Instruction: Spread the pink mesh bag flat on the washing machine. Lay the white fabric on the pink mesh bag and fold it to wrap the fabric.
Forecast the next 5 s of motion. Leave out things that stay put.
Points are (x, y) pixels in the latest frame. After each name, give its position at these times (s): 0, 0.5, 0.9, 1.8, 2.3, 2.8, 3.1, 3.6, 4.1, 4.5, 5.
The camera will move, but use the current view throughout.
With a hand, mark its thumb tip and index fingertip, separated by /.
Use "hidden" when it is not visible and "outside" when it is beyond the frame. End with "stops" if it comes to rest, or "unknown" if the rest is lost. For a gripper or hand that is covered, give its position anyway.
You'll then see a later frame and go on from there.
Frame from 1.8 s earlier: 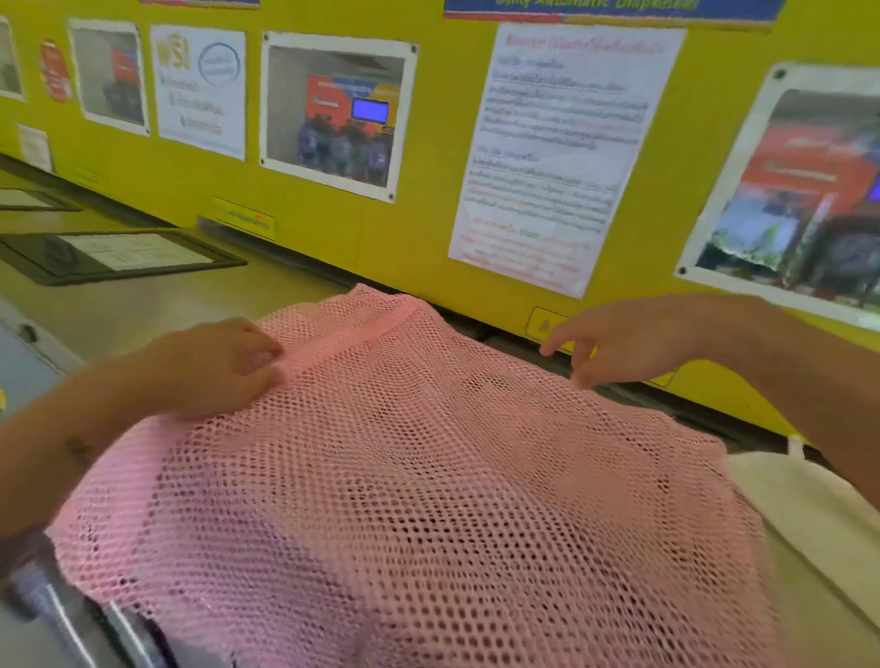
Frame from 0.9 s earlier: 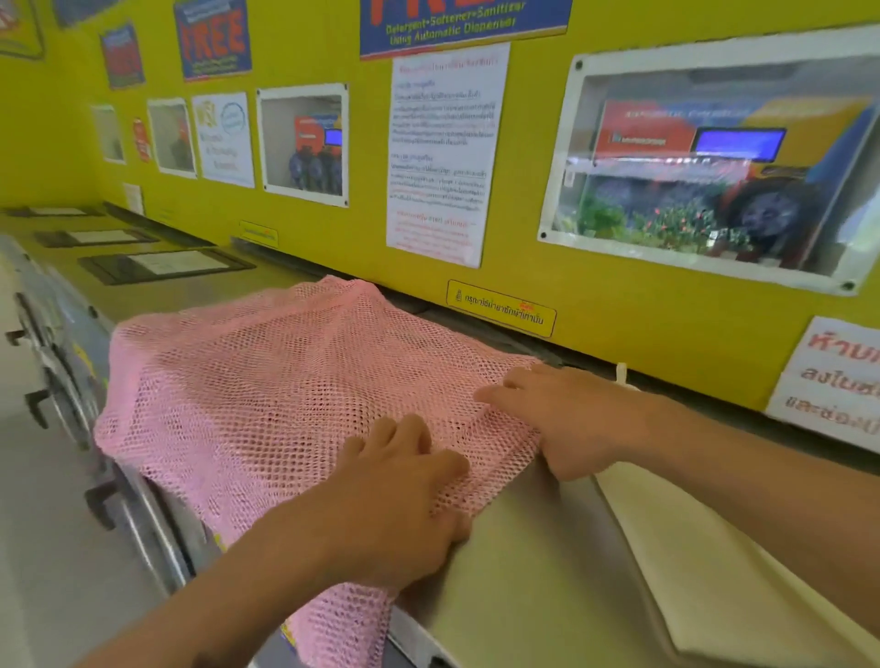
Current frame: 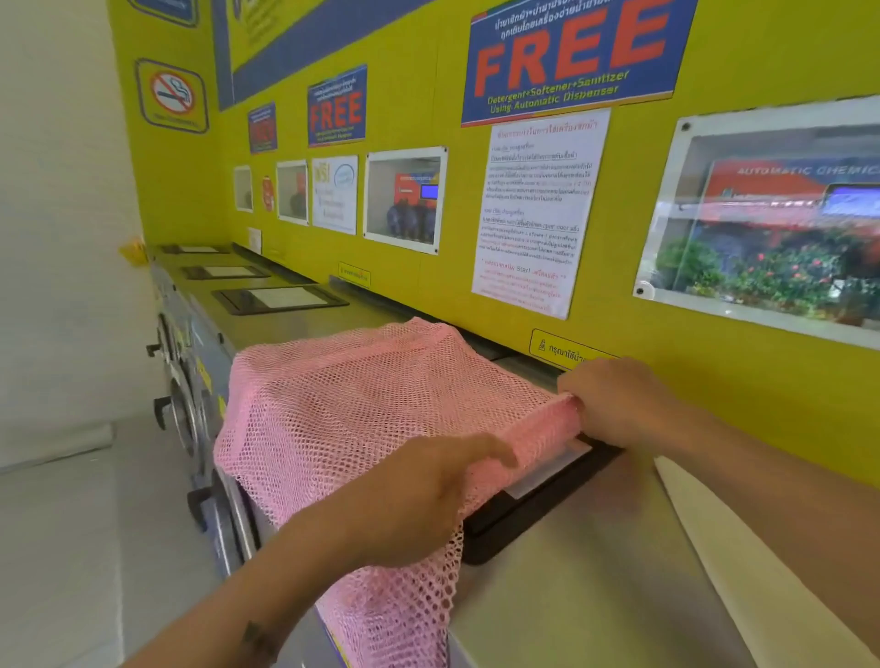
pink mesh bag: (364, 427) (346, 389) (301, 365) (285, 380) (238, 346) (402, 373) stops
white fabric: (777, 585) (777, 585) (777, 585) (777, 585) (777, 585) (777, 585) outside (836, 591) (487, 490) (495, 483) (505, 478)
left hand: (453, 470)/(513, 463) (329, 372)/(359, 365) (254, 345)/(275, 340) (352, 360)/(364, 342) (425, 345)/(443, 343) (746, 579)/(776, 565) outside/(793, 602) (564, 405)/(632, 419) (384, 328)/(409, 337) (420, 327)/(429, 330) (410, 436)/(422, 405)
right hand: (576, 403)/(573, 406) (463, 286)/(472, 290) (386, 289)/(392, 294) (401, 333)/(408, 323) (539, 387)/(533, 367) outside/(848, 548) outside (863, 439)/(782, 410) (598, 476)/(597, 479) (453, 369)/(453, 331) (521, 357)/(505, 342)

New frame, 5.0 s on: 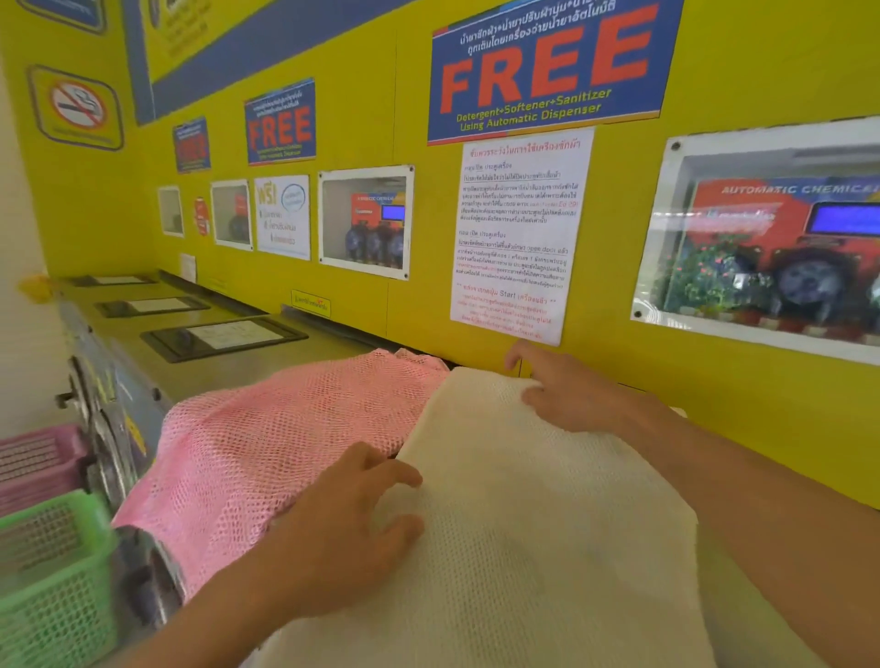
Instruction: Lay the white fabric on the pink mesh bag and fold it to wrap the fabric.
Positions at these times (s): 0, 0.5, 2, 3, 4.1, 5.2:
pink mesh bag: (268, 441) (268, 441) (268, 441) (268, 441) (213, 510) (357, 416)
white fabric: (523, 537) (489, 558) (359, 483) (335, 443) (326, 415) (510, 408)
left hand: (428, 520)/(433, 473) (379, 528)/(408, 485) (182, 389)/(199, 376) (179, 548)/(193, 451) (168, 475)/(205, 459) (327, 325)/(339, 332)
right hand: (527, 395)/(509, 381) (572, 454)/(539, 419) (330, 417)/(318, 424) (222, 576)/(189, 489) (224, 551)/(194, 394) (426, 337)/(411, 303)

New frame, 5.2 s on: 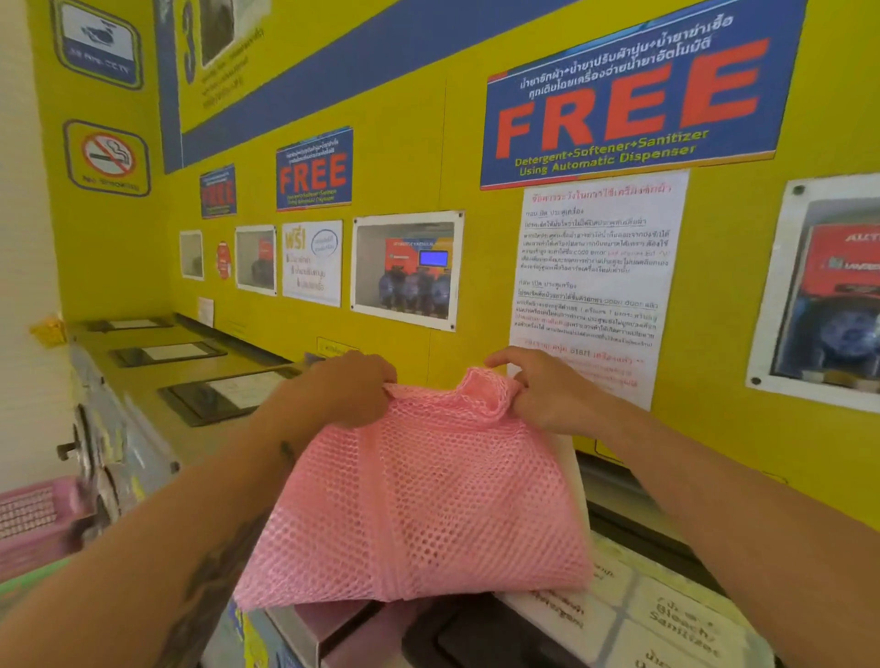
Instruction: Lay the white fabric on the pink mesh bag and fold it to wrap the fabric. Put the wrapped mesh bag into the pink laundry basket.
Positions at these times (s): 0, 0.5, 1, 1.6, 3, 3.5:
pink mesh bag: (419, 503) (458, 539) (406, 533) (368, 570) outside outside
white fabric: (572, 475) (537, 511) (503, 546) (373, 664) hidden hidden
left hand: (385, 392)/(396, 399) (442, 490)/(439, 464) (364, 446)/(394, 427) (299, 530)/(292, 486) unknown
right hand: (501, 407)/(480, 365) (472, 443)/(468, 437) (420, 445)/(427, 397) (416, 532)/(401, 459) outside outside

